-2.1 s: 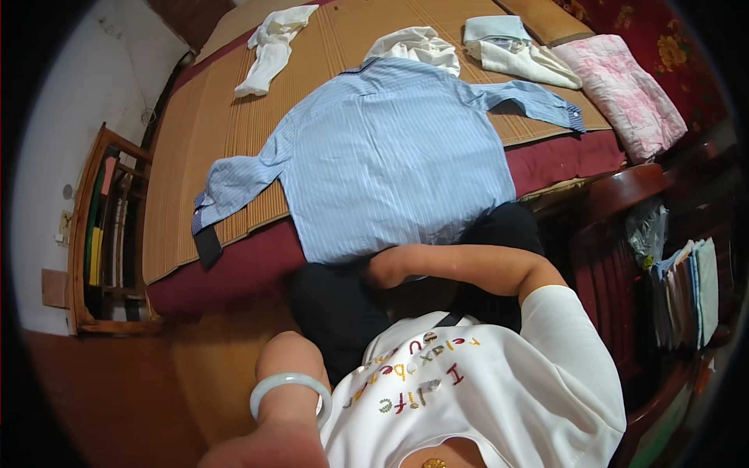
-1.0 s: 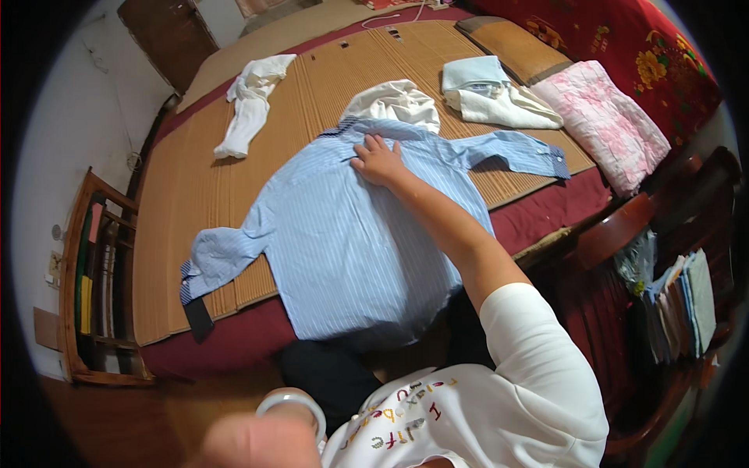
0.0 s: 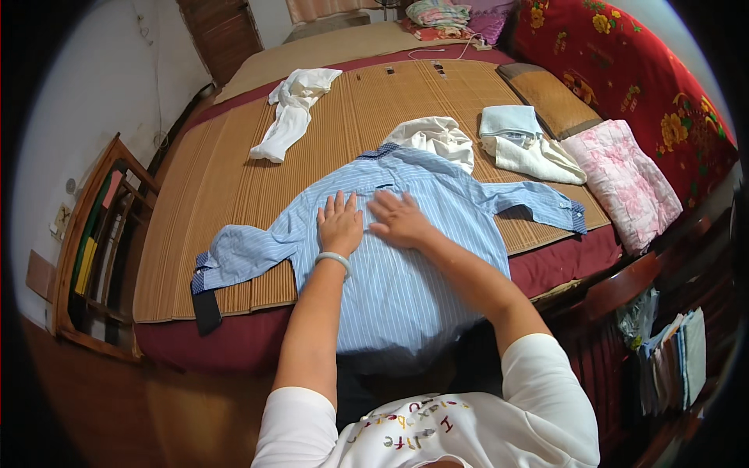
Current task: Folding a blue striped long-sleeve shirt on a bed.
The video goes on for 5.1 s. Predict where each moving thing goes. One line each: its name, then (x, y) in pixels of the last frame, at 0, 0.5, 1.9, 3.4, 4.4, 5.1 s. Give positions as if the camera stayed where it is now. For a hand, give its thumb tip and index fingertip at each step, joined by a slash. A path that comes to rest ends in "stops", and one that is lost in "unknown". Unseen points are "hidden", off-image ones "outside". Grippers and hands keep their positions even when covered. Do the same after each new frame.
left hand: (363, 211)/(355, 193) (383, 208)/(366, 190) (425, 222)/(411, 195) unknown
right hand: (375, 223)/(378, 199) (452, 200)/(460, 179) unknown

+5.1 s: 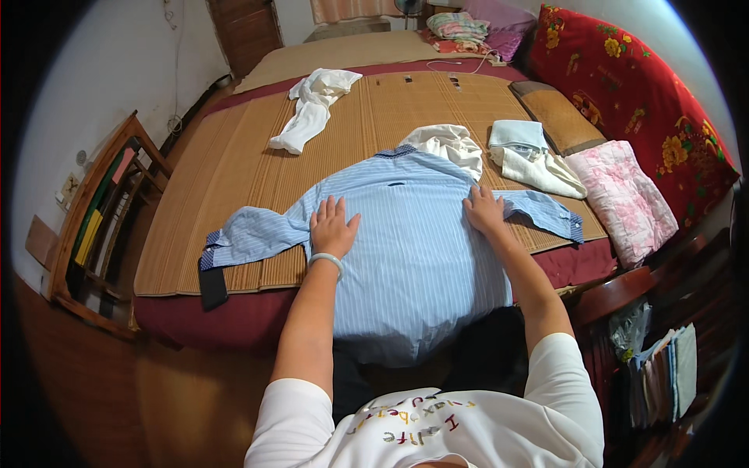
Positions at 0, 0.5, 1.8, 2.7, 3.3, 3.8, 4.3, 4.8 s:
left hand: (357, 216)/(339, 199) (349, 216)/(341, 200) (346, 216)/(339, 200) (446, 261)/(437, 233) (349, 237)/(335, 215) (339, 236)/(333, 216) unknown
right hand: (462, 200)/(472, 185) (366, 225)/(370, 202) (436, 207)/(448, 187) (464, 204)/(476, 186) (446, 204)/(460, 186) (391, 244)/(398, 218) (459, 229)/(470, 208) (376, 239)/(380, 213)

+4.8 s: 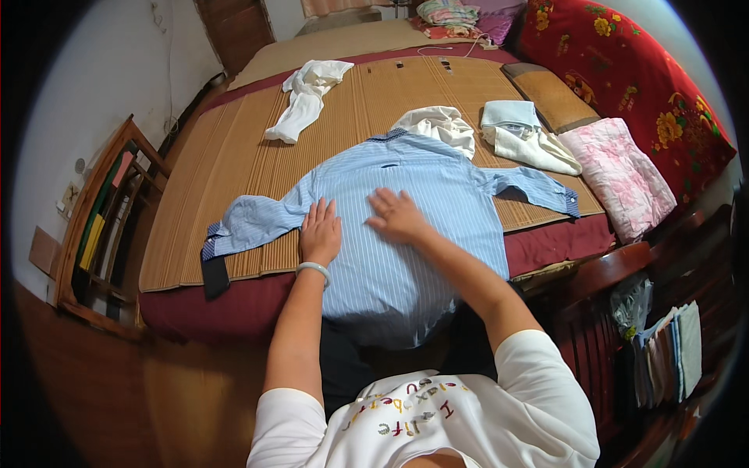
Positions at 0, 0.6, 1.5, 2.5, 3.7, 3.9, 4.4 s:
left hand: (338, 218)/(331, 201) (377, 212)/(360, 194) (340, 206)/(326, 190) unknown
right hand: (371, 221)/(375, 196) (451, 190)/(461, 171) (452, 190)/(461, 171) (438, 188)/(448, 169) (466, 185)/(478, 168) (467, 184)/(479, 167) (347, 240)/(351, 215)

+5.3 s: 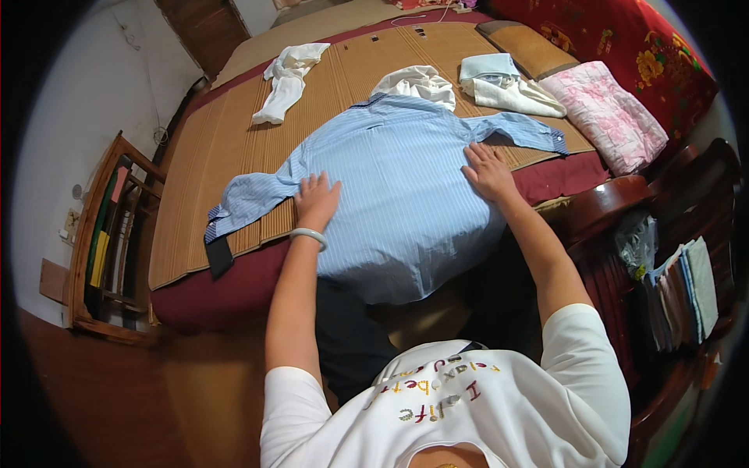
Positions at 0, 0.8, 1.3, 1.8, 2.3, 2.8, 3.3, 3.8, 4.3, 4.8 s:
left hand: (339, 185)/(321, 173) (338, 236)/(319, 213) (330, 240)/(313, 219) (329, 238)/(313, 217) (327, 240)/(311, 218) (334, 239)/(313, 218) (387, 264)/(371, 235) (344, 275)/(326, 230) (367, 201)/(355, 180) (337, 191)/(317, 175)
right hand: (464, 169)/(470, 148) (457, 167)/(464, 150) (372, 256)/(370, 224) (464, 212)/(470, 194) (368, 247)/(370, 219) (472, 217)/(478, 194) (409, 257)/(405, 226) (488, 230)/(487, 195) (390, 202)/(388, 181) (406, 159)/(414, 139)

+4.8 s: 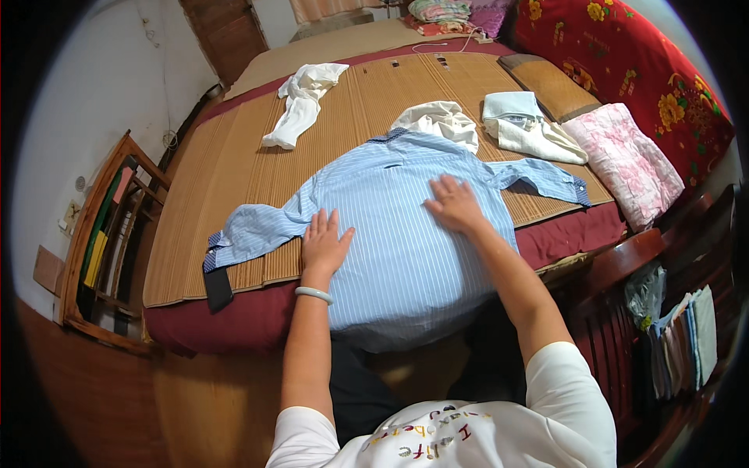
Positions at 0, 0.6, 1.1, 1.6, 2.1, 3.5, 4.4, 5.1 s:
blue striped long-sleeve shirt: (404, 234) (404, 234) (404, 234) (404, 234) (404, 234) (406, 234) (412, 237) (422, 239)
left hand: (351, 231)/(331, 210) (375, 233)/(363, 209) (337, 226)/(316, 210) (252, 226)/(229, 248) (253, 234)/(263, 240) (417, 261)/(418, 256) (384, 229)/(376, 241) (387, 229)/(386, 236)
right hand: (427, 203)/(435, 180) (388, 221)/(388, 200) (450, 181)/(462, 162) (464, 183)/(472, 170) (450, 184)/(456, 174) (456, 165)/(425, 186) (432, 183)/(427, 183) (552, 168)/(555, 163)

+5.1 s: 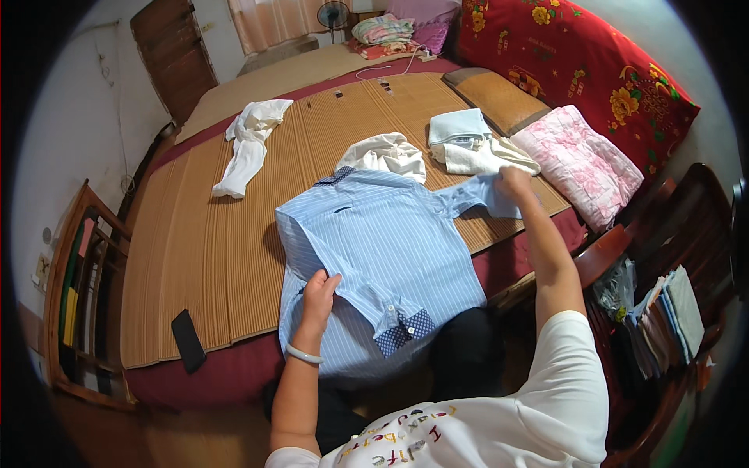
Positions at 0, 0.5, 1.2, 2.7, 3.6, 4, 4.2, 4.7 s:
blue striped long-sleeve shirt: (377, 271) (367, 275) (366, 274) (373, 284) (375, 288) stops
left hand: (338, 275)/(338, 282) (336, 271)/(338, 278) (349, 269)/(342, 280) (412, 349)/(407, 341) (345, 265)/(335, 267) (340, 259)/(342, 266) stops
right hand: (498, 183)/(501, 176) (454, 316)/(455, 308) (365, 216)/(376, 209) (356, 232)/(354, 234) (343, 252)/(341, 244) (345, 252)/(341, 245) stops

